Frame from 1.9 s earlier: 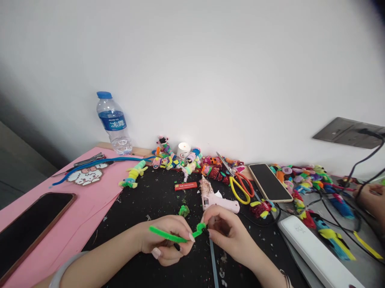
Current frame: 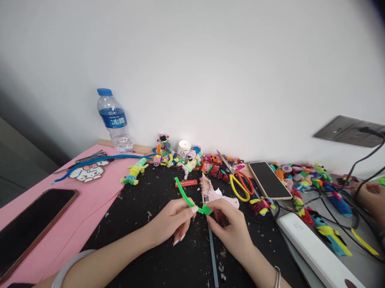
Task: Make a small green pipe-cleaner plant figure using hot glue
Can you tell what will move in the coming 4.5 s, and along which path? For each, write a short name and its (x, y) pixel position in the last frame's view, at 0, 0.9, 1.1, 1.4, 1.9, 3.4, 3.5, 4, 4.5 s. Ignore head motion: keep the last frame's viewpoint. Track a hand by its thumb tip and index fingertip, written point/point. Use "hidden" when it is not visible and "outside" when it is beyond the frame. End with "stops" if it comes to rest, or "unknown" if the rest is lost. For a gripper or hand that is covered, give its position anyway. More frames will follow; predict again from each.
bright green pipe cleaner with coiled end: (192, 205) (190, 199) (184, 192) (184, 193) (192, 204) (208, 192) (202, 204) (199, 222) (200, 221)
small dark green pipe-cleaner piece: (185, 207) (185, 207) (185, 207) (185, 207) hidden (173, 186) (173, 188) (191, 212) (196, 210)
left hand: (197, 207)/(194, 218) (190, 195)/(188, 210) (185, 189)/(186, 203) (185, 189)/(187, 203) (194, 201)/(195, 215) (176, 187)/(173, 179) (177, 189)/(174, 182) (195, 219)/(197, 212) (197, 219)/(196, 206)
right hand: (210, 215)/(206, 210) (209, 216)/(206, 203) (220, 204)/(217, 206) (217, 207)/(218, 220) (209, 215)/(205, 207) (221, 200)/(220, 196) (213, 208)/(213, 203) (206, 219)/(206, 214) (209, 218)/(209, 212)

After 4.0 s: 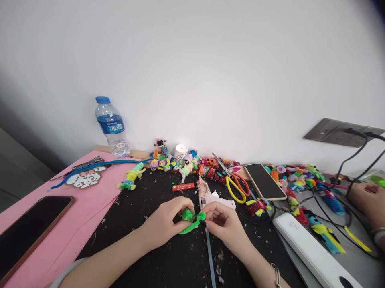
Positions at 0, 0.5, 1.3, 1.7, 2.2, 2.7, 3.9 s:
bright green pipe cleaner with coiled end: (196, 224) (196, 223) (193, 226) (193, 212) (202, 213) (215, 220) (201, 212)
small dark green pipe-cleaner piece: (187, 214) (192, 212) (191, 212) (189, 207) (194, 216) (189, 202) (192, 208)
left hand: (191, 221)/(193, 214) (194, 221)/(193, 209) (190, 212)/(195, 207) (186, 208)/(193, 202) (195, 221)/(196, 212) (192, 209)/(191, 199) (194, 214)/(201, 206)
right hand: (202, 221)/(202, 217) (205, 219)/(205, 214) (208, 211)/(205, 208) (213, 201)/(206, 196) (210, 207)/(205, 206) (215, 203)/(208, 203) (202, 216)/(202, 220)

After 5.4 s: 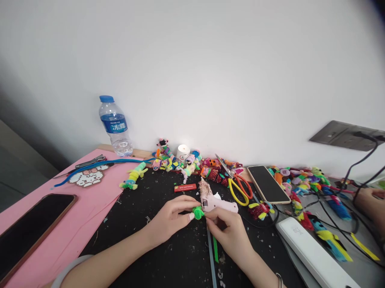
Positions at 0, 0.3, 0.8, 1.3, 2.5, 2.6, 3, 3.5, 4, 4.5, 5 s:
bright green pipe cleaner with coiled end: (202, 214) (202, 214) (202, 213) (212, 205) (197, 216) (197, 217) (196, 219) (199, 214) (198, 216) (196, 221) (200, 221)
left hand: (195, 216)/(205, 207) (195, 219)/(205, 208) (199, 228)/(203, 209) (198, 223)/(197, 214) (197, 223)/(192, 212) (196, 223)/(192, 212) (197, 225)/(190, 214) (194, 206)/(194, 204) (194, 206)/(194, 208) (198, 219)/(192, 210) (197, 209)/(193, 208)
right hand: (208, 218)/(203, 221) (208, 219)/(203, 222) (208, 217)/(204, 218) (218, 210)/(214, 209) (206, 224)/(200, 230) (206, 224)/(201, 231) (205, 226)/(199, 234) (208, 219)/(202, 224) (206, 221)/(202, 225) (202, 225)/(198, 228) (205, 223)/(202, 226)

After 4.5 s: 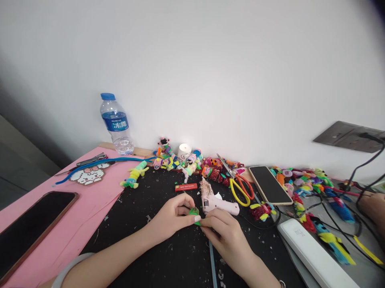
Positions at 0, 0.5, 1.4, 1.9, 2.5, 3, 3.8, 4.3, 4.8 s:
bright green pipe cleaner with coiled end: (197, 221) (201, 221) (202, 221) (202, 233) (206, 221) (207, 211) (204, 215) (204, 215) (201, 219)
small dark green pipe-cleaner piece: (193, 213) (193, 213) (193, 214) (191, 243) (191, 229) (192, 212) (194, 213) (196, 216) hidden
left hand: (199, 219)/(193, 210) (199, 209)/(195, 208) (198, 220)/(194, 212) (196, 247)/(196, 233) (198, 218)/(198, 218) (193, 202)/(196, 204) (194, 210)/(196, 205) (197, 210)/(198, 208) (201, 215)/(200, 212)
right hand: (204, 226)/(199, 229) (206, 223)/(203, 226) (208, 220)/(212, 225) (202, 236)/(213, 231) (209, 219)/(212, 219) (215, 213)/(213, 212) (214, 214)/(213, 212) (214, 215)/(208, 211) (207, 219)/(207, 225)

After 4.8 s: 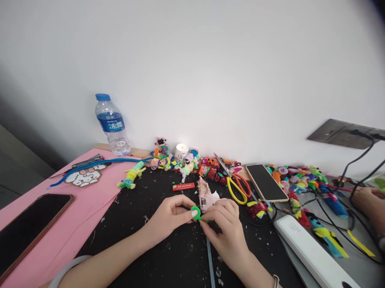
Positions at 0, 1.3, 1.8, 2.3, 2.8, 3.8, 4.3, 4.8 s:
bright green pipe cleaner with coiled end: (199, 217) (195, 206) (198, 214) (199, 217) (199, 216) (197, 222) (198, 219) (198, 219)
small dark green pipe-cleaner piece: hidden (187, 189) (191, 193) (190, 198) (191, 199) (193, 201) stops
pale pink hot glue gun: (207, 198) (215, 201) (226, 200) (221, 205) stops
left hand: (198, 213)/(197, 210) (182, 189)/(184, 185) (184, 193)/(188, 189) (186, 195)/(190, 193) stops
right hand: (204, 217)/(204, 223) (218, 206)/(216, 194) (217, 208)/(215, 195) (212, 214)/(208, 200) (212, 215)/(213, 202) (213, 211)/(212, 201) (214, 215)/(212, 203) (212, 214)/(211, 206)

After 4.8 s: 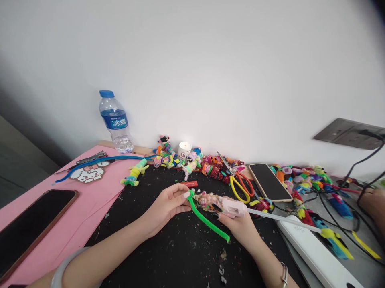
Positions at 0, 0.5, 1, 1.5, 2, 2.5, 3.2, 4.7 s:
bright green pipe cleaner with coiled end: (202, 218) (202, 218) (201, 219) (196, 224) (194, 228) (194, 228) (197, 221) (214, 217)
small dark green pipe-cleaner piece: (195, 201) (195, 201) (195, 201) (195, 202) (196, 203) (196, 202) (195, 199) (203, 210)
pale pink hot glue gun: (224, 205) (223, 205) (225, 204) (224, 203) (226, 201) (231, 194) (210, 199) (212, 198)
left hand: (189, 193)/(191, 192) (189, 193)/(191, 192) (189, 193)/(191, 192) (190, 195)/(190, 196) (191, 198)/(191, 197) (191, 196)/(192, 195) (191, 195)/(192, 192) (200, 214)/(200, 207)
right hand: (216, 213)/(215, 205) (216, 214)/(215, 205) (217, 212)/(215, 199) (217, 211)/(215, 198) (217, 209)/(216, 196) (223, 199)/(221, 192) (215, 213)/(213, 198) (216, 215)/(214, 219)

